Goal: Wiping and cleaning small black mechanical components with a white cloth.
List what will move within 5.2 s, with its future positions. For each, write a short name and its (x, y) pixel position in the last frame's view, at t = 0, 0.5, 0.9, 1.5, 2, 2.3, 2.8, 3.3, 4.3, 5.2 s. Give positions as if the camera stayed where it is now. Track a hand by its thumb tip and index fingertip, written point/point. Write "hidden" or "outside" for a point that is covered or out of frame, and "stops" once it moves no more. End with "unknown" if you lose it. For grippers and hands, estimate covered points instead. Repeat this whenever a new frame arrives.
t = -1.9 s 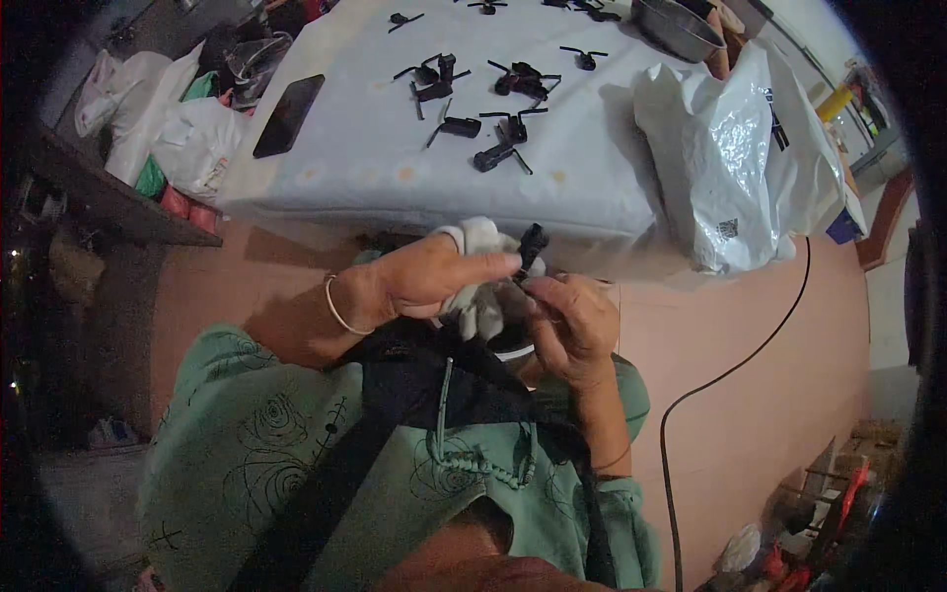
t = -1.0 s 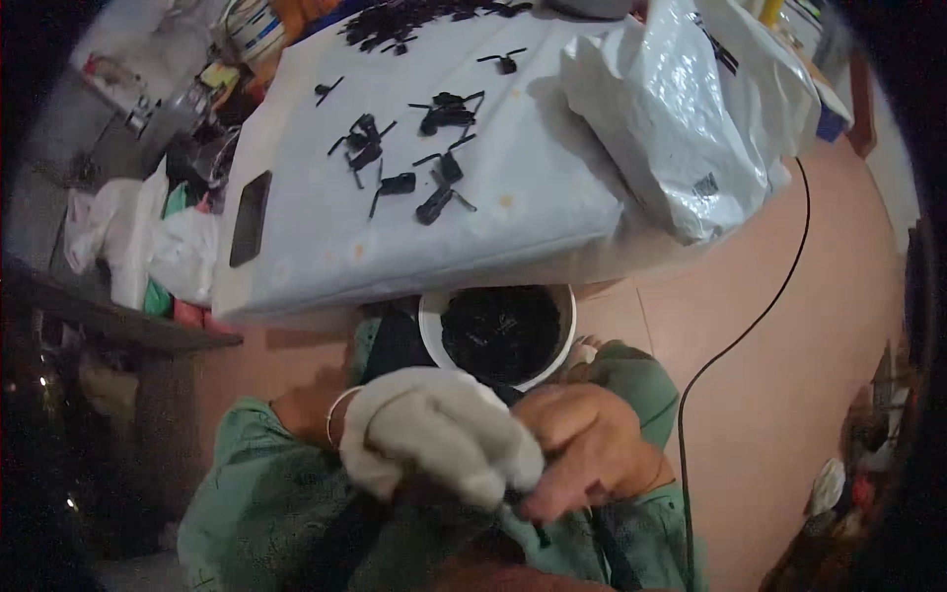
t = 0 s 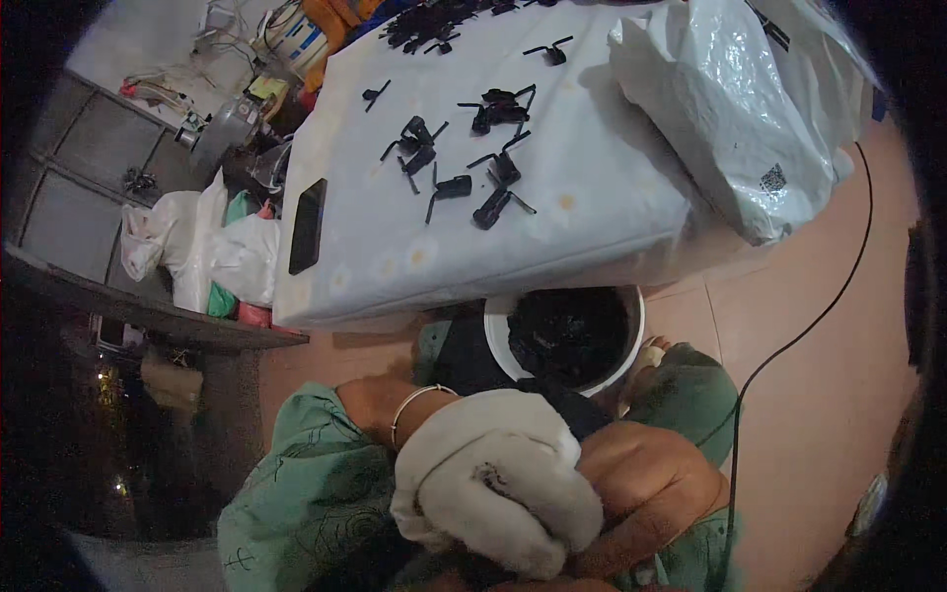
white cloth: (496, 478) (501, 314) (499, 306) (508, 317) (491, 302) (496, 305) (494, 300) (496, 311) (436, 250) (447, 263)
black plastic component: (566, 378) (562, 314) (546, 303) (556, 315) (542, 290) (546, 295) (540, 290) hidden hidden hidden
black plastic component: (491, 207) (491, 207) (491, 207) (491, 207) (491, 207) (491, 207) (491, 207) (491, 207) (478, 209) (494, 233)
left hand: (471, 559)/(513, 548) (542, 341)/(568, 289) (531, 333)/(560, 287) (549, 333)/(573, 292) (529, 308)/(549, 281) (535, 311)/(553, 281) (530, 307)/(551, 275) (532, 310)/(547, 279) (479, 240)/(474, 228) (488, 257)/(487, 230)
right hand: (682, 547)/(619, 555) (563, 378)/(576, 372) (557, 318)/(572, 326) (561, 301)/(583, 307) (552, 301)/(551, 320) (546, 301)/(550, 313) (553, 292)/(552, 318) (531, 294)/(523, 309) (503, 254)/(520, 265) (501, 237)/(499, 264)

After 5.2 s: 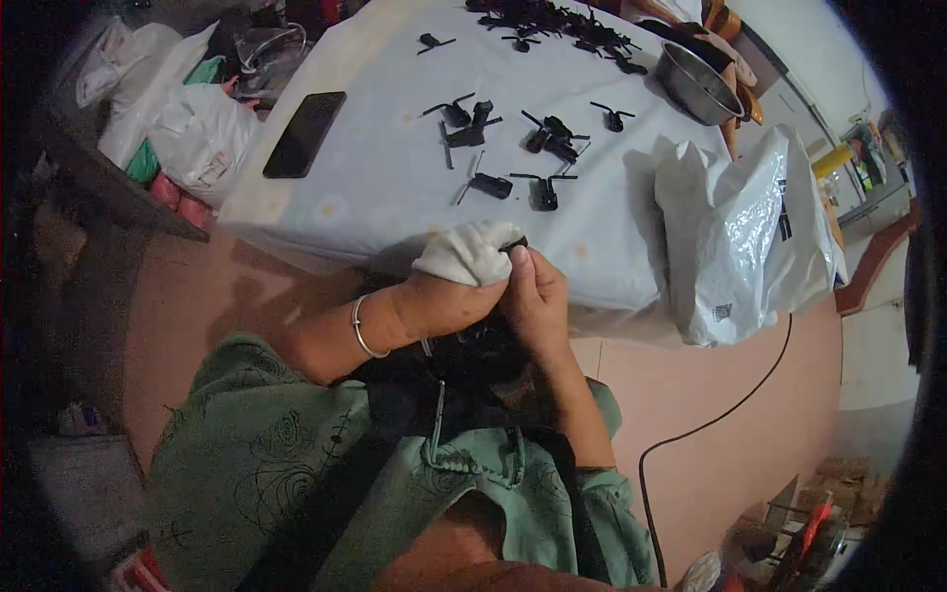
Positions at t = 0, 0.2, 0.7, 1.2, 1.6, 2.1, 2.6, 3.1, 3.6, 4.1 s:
white cloth: (466, 250) (460, 252) (455, 238) (462, 252) (458, 265) (465, 168) (476, 221) (470, 252) (456, 218) (478, 248)
black plastic component: (516, 244) (510, 243) (492, 239) (498, 252) (491, 258) hidden hidden hidden hidden hidden
black plastic component: (491, 185) (491, 185) (491, 185) (491, 185) (491, 185) (505, 205) (520, 228) (519, 254) (503, 220) (518, 250)
left hand: (509, 264)/(517, 241) (506, 262)/(518, 241) (489, 254)/(499, 227) (496, 271)/(504, 251) (500, 279)/(495, 273) (495, 185)/(505, 176) (516, 241)/(522, 222) (512, 266)/(523, 242) (506, 247)/(512, 214) (511, 274)/(524, 256)
right hand: (517, 249)/(498, 268) (512, 250)/(492, 263) (510, 278)/(514, 261) (504, 268)/(505, 286) (494, 265)/(486, 289) (510, 266)/(516, 283) (511, 260)/(528, 264) (521, 258)/(518, 274) (524, 261)/(518, 264) (520, 263)/(520, 274)

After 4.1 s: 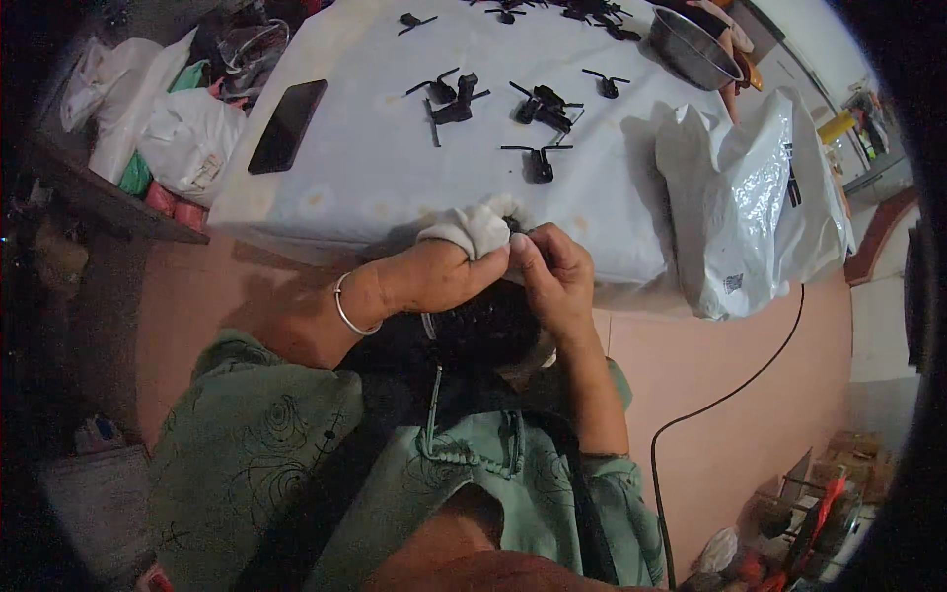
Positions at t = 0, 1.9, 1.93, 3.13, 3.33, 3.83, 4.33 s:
white cloth: (471, 226) (508, 150) (507, 156) (472, 201) (478, 203) (495, 232) (465, 216)
black plastic component: (539, 164) (548, 159) (548, 164) (517, 199) (518, 202) (533, 229) hidden
left hand: (507, 252)/(520, 232) (549, 180)/(551, 170) (547, 181)/(549, 170) (521, 222)/(529, 184) (515, 224)/(526, 195) (527, 258)/(542, 233) (507, 231)/(503, 210)
right hand: (517, 240)/(518, 252) (544, 243)/(550, 246) (541, 244)/(550, 245) (540, 245)/(536, 246) (533, 257)/(536, 250) (534, 249)/(533, 259) (546, 246)/(541, 269)

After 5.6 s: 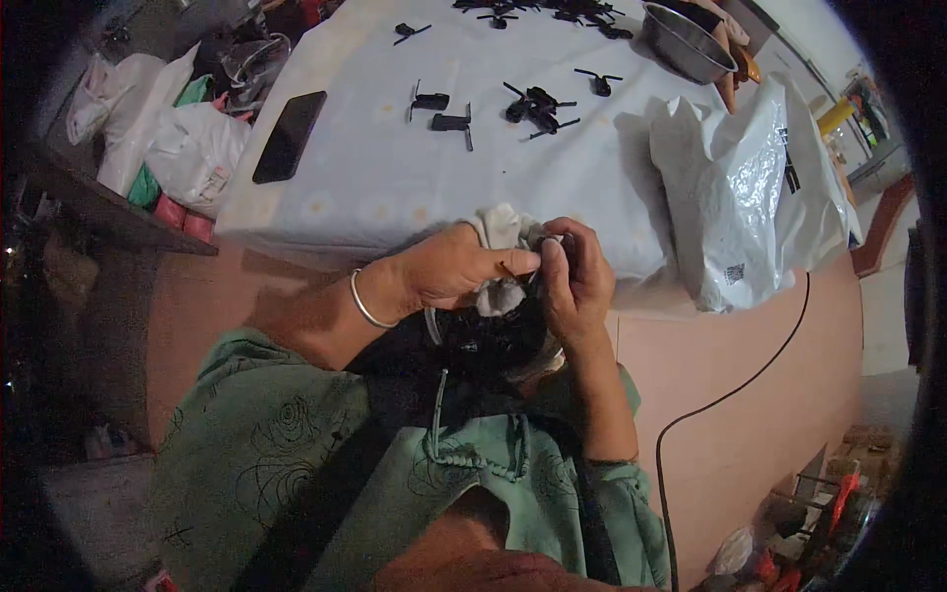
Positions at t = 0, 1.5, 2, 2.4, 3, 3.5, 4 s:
white cloth: (500, 244) (468, 221) (486, 239) (478, 249) (451, 166) (469, 215) (478, 243)
black plastic component: (534, 241) (508, 220) (520, 233) (515, 245) hidden hidden hidden
black plastic component: (450, 123) (450, 123) (450, 123) (450, 123) (491, 163) (523, 219) (523, 249)
left hand: (534, 254)/(546, 249) (501, 236)/(510, 215) (515, 263)/(529, 245) (515, 274)/(522, 248) (478, 170)/(476, 170) (523, 232)/(522, 202) (523, 275)/(536, 245)
right hand: (549, 244)/(551, 224) (529, 255)/(532, 248) (519, 250)/(520, 264) (524, 251)/(519, 270) (529, 235)/(538, 239) (519, 247)/(522, 259) (538, 240)/(555, 251)

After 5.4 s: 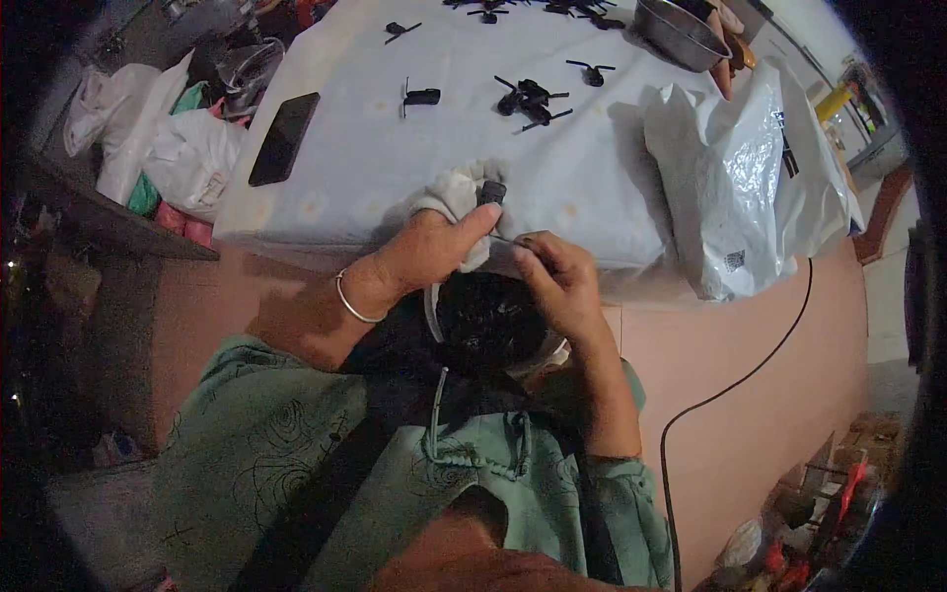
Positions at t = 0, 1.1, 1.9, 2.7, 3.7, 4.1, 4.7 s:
white cloth: (457, 201) (479, 240) (421, 92) (489, 219) (487, 207) (499, 228) (494, 230)
black plastic component: (491, 194) (514, 231) hidden hidden hidden hidden hidden
black plastic component: (423, 96) (423, 96) (435, 113) (543, 230) (527, 211) (537, 222) (532, 221)
left hand: (500, 215)/(500, 198) (513, 262)/(519, 250) (428, 112)/(443, 98) (537, 246)/(551, 228) (518, 225)/(528, 201) (531, 251)/(547, 228) (531, 251)/(532, 242)
right hand: (517, 254)/(516, 249) (512, 247)/(516, 264) (513, 246)/(522, 261) (550, 230)/(553, 250) (535, 244)/(535, 244) (533, 239)/(532, 255) (531, 231)/(517, 249)

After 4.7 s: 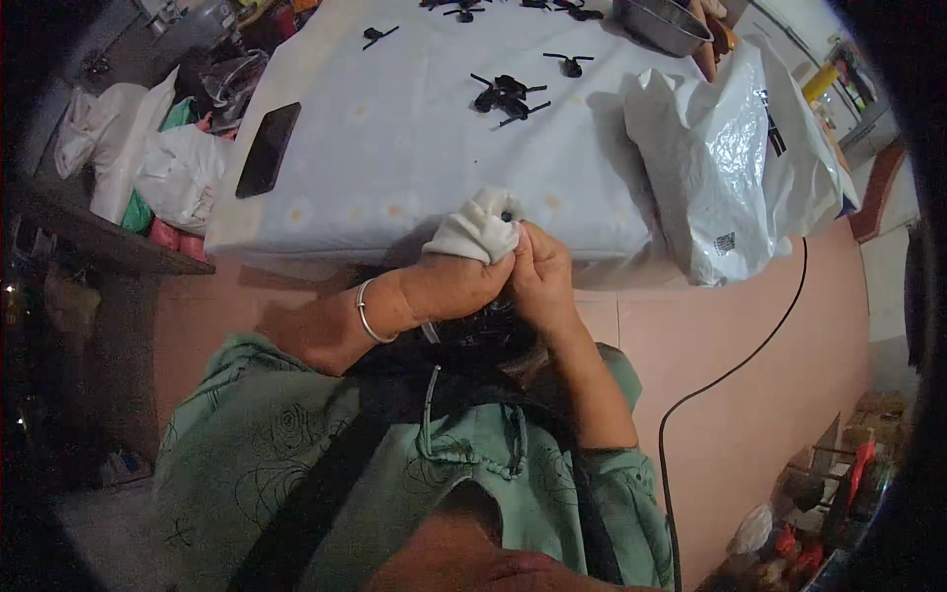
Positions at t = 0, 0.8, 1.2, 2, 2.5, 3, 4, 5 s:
white cloth: (475, 228) (474, 240) (442, 112) (460, 187) (467, 195) (474, 215) (469, 235) (471, 224)
black plastic component: (484, 101) (484, 101) (494, 130) (518, 205) (528, 206) (521, 222) stops
left hand: (513, 246)/(514, 238) (501, 274)/(508, 259) (481, 131)/(482, 107) (512, 201)/(512, 189) (522, 235)/(523, 202) (525, 245)/(533, 225) (509, 243)/(517, 225) (510, 246)/(516, 216)
right hand: (513, 227)/(501, 245) (507, 237)/(498, 260) (558, 215)/(543, 247) (512, 229)/(523, 224) (517, 233)/(509, 255) (534, 223)/(538, 242) (515, 225)/(500, 243) (524, 227)/(507, 242)

